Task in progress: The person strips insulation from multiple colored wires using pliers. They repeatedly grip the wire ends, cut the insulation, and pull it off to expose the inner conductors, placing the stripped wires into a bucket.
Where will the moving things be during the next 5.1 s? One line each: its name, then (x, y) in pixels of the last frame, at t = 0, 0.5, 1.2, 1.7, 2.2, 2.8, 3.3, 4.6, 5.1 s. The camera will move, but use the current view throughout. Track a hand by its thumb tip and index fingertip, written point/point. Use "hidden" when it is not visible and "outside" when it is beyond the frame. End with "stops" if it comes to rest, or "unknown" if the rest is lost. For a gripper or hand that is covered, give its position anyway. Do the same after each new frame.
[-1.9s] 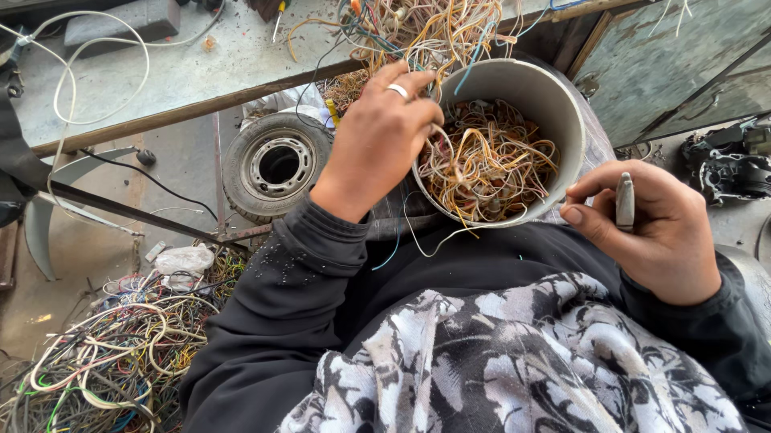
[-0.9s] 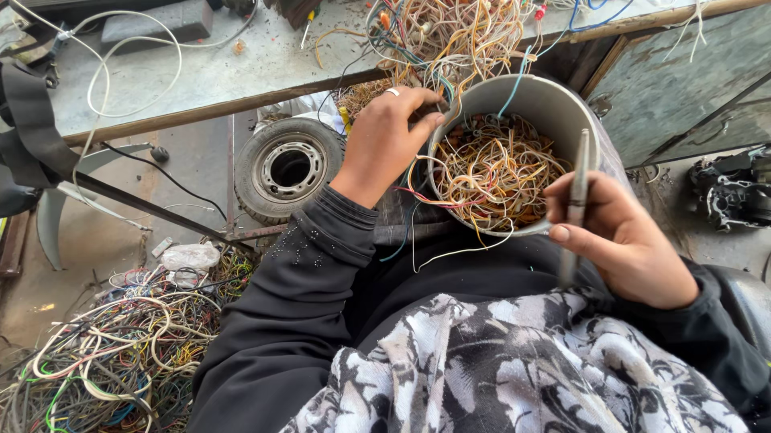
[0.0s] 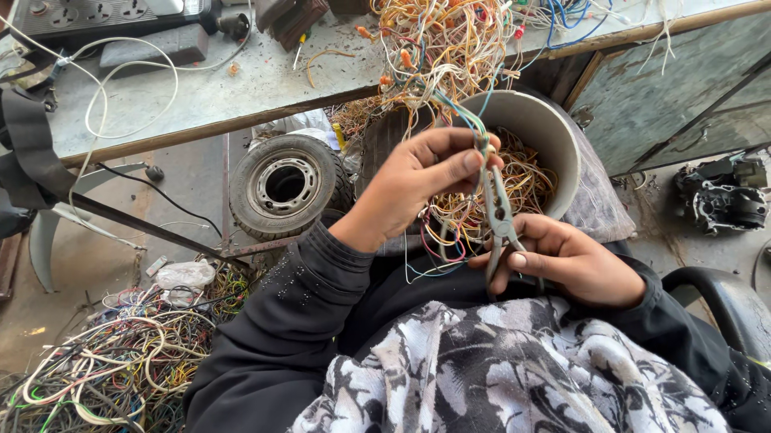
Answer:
metal needle-nose pliers: (501, 224) (546, 249) hidden hidden hidden hidden hidden hidden hidden
short bundle of blue, green and white wires: (482, 144) (437, 148) (412, 129) (394, 116) (339, 136) (351, 205) (392, 338) (556, 165) (541, 200)
tangle of orange and white wires: (443, 46) (443, 46) (443, 46) (460, 36) (489, 24) (452, 31) (444, 33) (469, 58) (469, 58)
left hand: (470, 157)/(490, 144) (445, 163)/(435, 179) (412, 144)/(406, 152) (378, 139)/(384, 136) (285, 192)/(318, 176) (251, 258)/(315, 255) (327, 273)/(372, 282) (478, 164)/(487, 139) (528, 225)/(547, 192)
right hand: (516, 257)/(489, 250) (574, 270)/(558, 245) (457, 144)/(422, 122) outside outside (470, 68)/outside (476, 48)/(455, 11) (623, 197)/(612, 163) (595, 226)/(593, 197)

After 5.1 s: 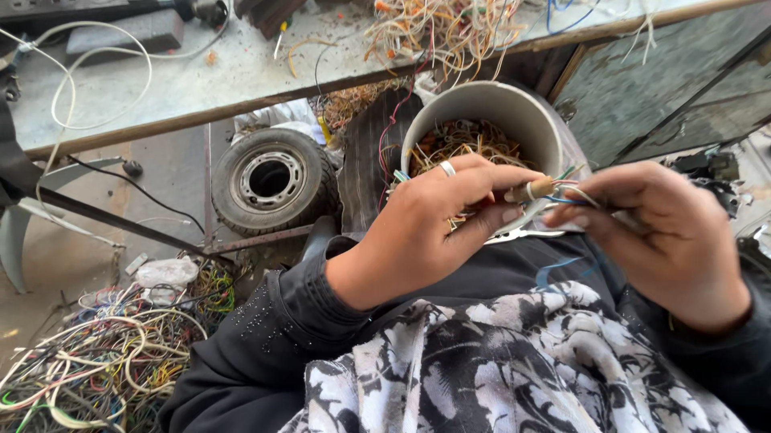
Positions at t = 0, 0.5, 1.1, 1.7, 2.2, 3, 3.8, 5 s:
metal needle-nose pliers: hidden hidden hidden hidden hidden (620, 172) (564, 192) (537, 223)
short bundle of blue, green and white wires: (524, 192) (532, 217) (519, 192) (488, 168) (471, 159) (460, 167) (474, 170) (481, 180)
left hand: (511, 219)/(530, 183) (525, 234)/(545, 216) (503, 199)/(529, 181) (470, 161)/(497, 148) (453, 150)/(484, 141) (446, 158)/(469, 150) (464, 157)/(486, 141) (467, 166)/(486, 159)
right hand: (579, 217)/(577, 187) (588, 196)/(577, 182) (574, 212)/(615, 173) (546, 272)/(520, 237) (557, 228)/(539, 208) (641, 195)/(613, 189) (587, 220)/(561, 220) (569, 239)/(539, 245)

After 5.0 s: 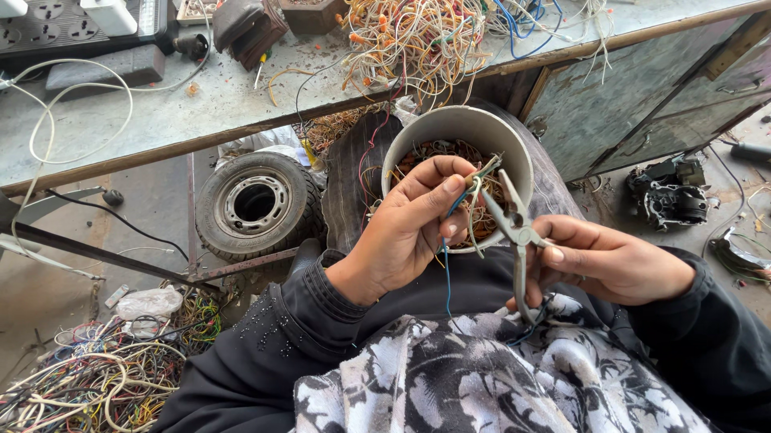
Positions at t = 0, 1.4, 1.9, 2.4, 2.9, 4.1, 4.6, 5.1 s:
metal needle-nose pliers: (520, 233) (502, 213) (508, 213) (510, 213) (513, 212) (506, 222) stops
short bundle of blue, green and white wires: (466, 194) (472, 212) (480, 215) (485, 215) (482, 202) (475, 208) (462, 215) (468, 215)
left hand: (453, 182)/(470, 175) (489, 218)/(507, 192) (479, 227)/(496, 176) (472, 219)/(489, 151) (476, 216)/(475, 186) (472, 224)/(466, 200) (472, 232)/(452, 212) (474, 228)/(456, 210)
right hand: (551, 248)/(524, 255) (520, 242)/(514, 197) (497, 250)/(518, 165) (504, 250)/(525, 154) (556, 228)/(543, 188) (549, 222)/(548, 207) (496, 306)/(511, 202) (483, 289)/(503, 191)

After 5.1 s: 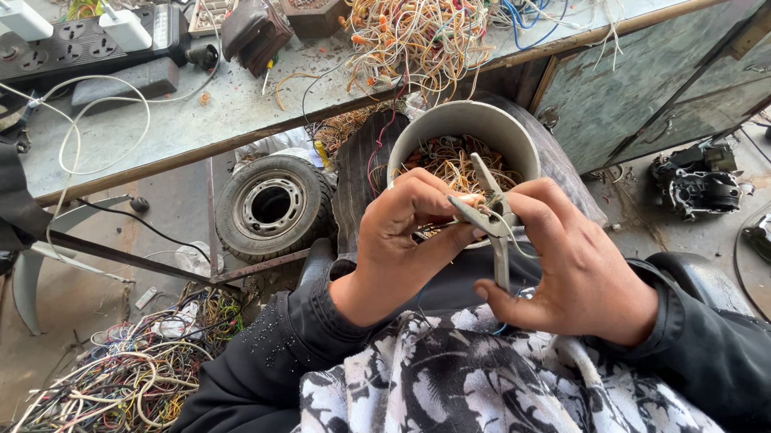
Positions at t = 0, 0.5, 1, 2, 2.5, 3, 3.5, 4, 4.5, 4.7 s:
metal needle-nose pliers: (499, 223) (509, 209) (488, 219) (497, 209) (505, 215) (502, 211) (501, 208) (505, 221) (496, 197) (499, 194)
short bundle of blue, green and white wires: (464, 216) (477, 208) (467, 224) (467, 224) (469, 228) (467, 224) (466, 220) (466, 232) (467, 207) (469, 203)
left hand: (471, 229)/(452, 212) (482, 228)/(468, 198) (503, 249)/(497, 204) (491, 236)/(483, 206) (496, 237)/(489, 208) (495, 232)/(487, 211) (487, 225)/(482, 207) (502, 245)/(491, 215) (484, 218)/(481, 174) (481, 212)/(482, 175)
right hand: (481, 289)/(498, 192) (504, 236)/(514, 153) (493, 244)/(491, 176) (504, 220)/(511, 196) (502, 222)/(506, 197) (501, 223)/(495, 197) (497, 230)/(482, 174) (494, 232)/(502, 208) (495, 216)/(527, 211) (495, 223)/(522, 220)

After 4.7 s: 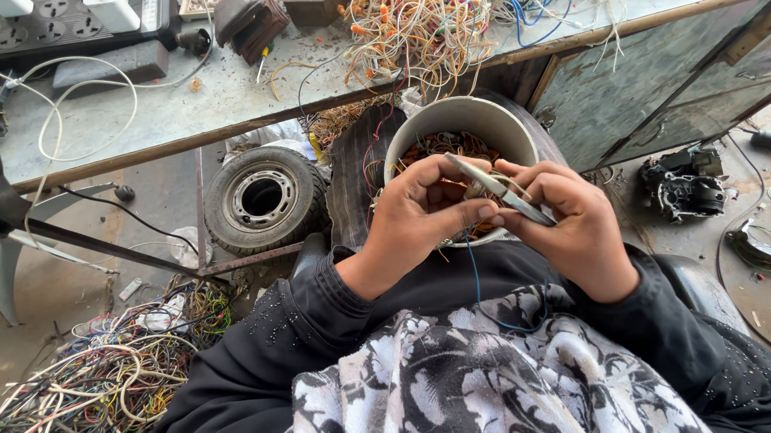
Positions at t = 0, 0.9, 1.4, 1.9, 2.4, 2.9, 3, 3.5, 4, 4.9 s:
metal needle-nose pliers: (500, 190) (495, 203) (487, 204) (489, 195) (496, 203) (495, 211) (496, 208) (497, 203) (518, 208) (504, 206)
short bundle of blue, green and white wires: (471, 198) (472, 205) (464, 207) (457, 212) (454, 204) (461, 207) (461, 207) (461, 205) (474, 213) (475, 217)
left hand: (483, 208)/(484, 170) (486, 224)/(476, 167) (483, 221)/(466, 170) (469, 209)/(453, 184) (451, 190)/(460, 166) (456, 198)/(474, 176) (456, 198)/(475, 176) (463, 203)/(475, 177) (476, 219)/(480, 197) (492, 226)/(482, 186)
right hand: (496, 219)/(523, 216) (497, 242)/(473, 195) (487, 258)/(479, 235) (491, 258)/(484, 213) (509, 240)/(498, 218) (508, 262)/(501, 227) (499, 276)/(503, 230) (476, 249)/(511, 219) (507, 218)/(542, 210) (493, 226)/(506, 190)

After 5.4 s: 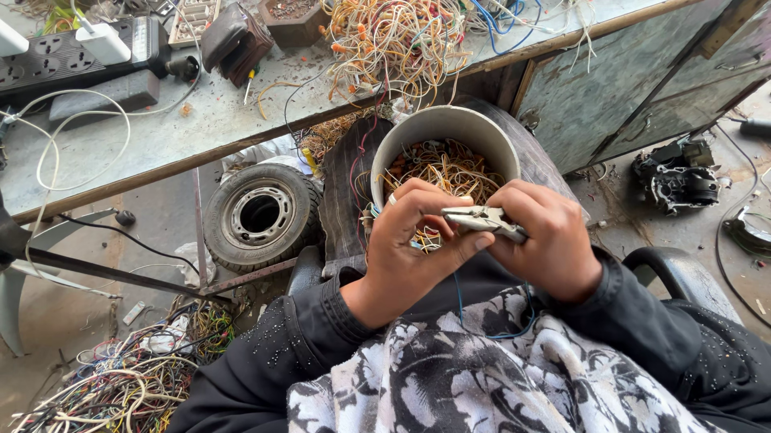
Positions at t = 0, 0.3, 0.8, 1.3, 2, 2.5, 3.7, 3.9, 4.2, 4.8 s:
metal needle-nose pliers: (488, 220) (489, 225) (486, 190) (488, 189) (483, 204) (481, 207) (484, 189) (481, 187) (495, 186) (509, 193)
short bundle of blue, green and white wires: (458, 231) (465, 237) (454, 197) (452, 197) (454, 206) (456, 217) (454, 207) (452, 202) stops
left hand: (485, 239)/(469, 203) (503, 255)/(468, 209) (458, 205)/(459, 185) (440, 197)/(457, 183) (450, 213)/(459, 195) (457, 222)/(462, 212) (454, 220)/(452, 196) (454, 215)/(453, 190) (446, 203)/(461, 180) (443, 201)/(463, 181)
right hand: (481, 226)/(492, 207) (478, 238)/(489, 223) (478, 227)/(482, 197) (492, 225)/(492, 202) (492, 233)/(491, 217) (478, 234)/(478, 222) (490, 209)/(485, 204) (490, 208)/(483, 202) (492, 212)/(474, 179) (490, 230)/(477, 201)

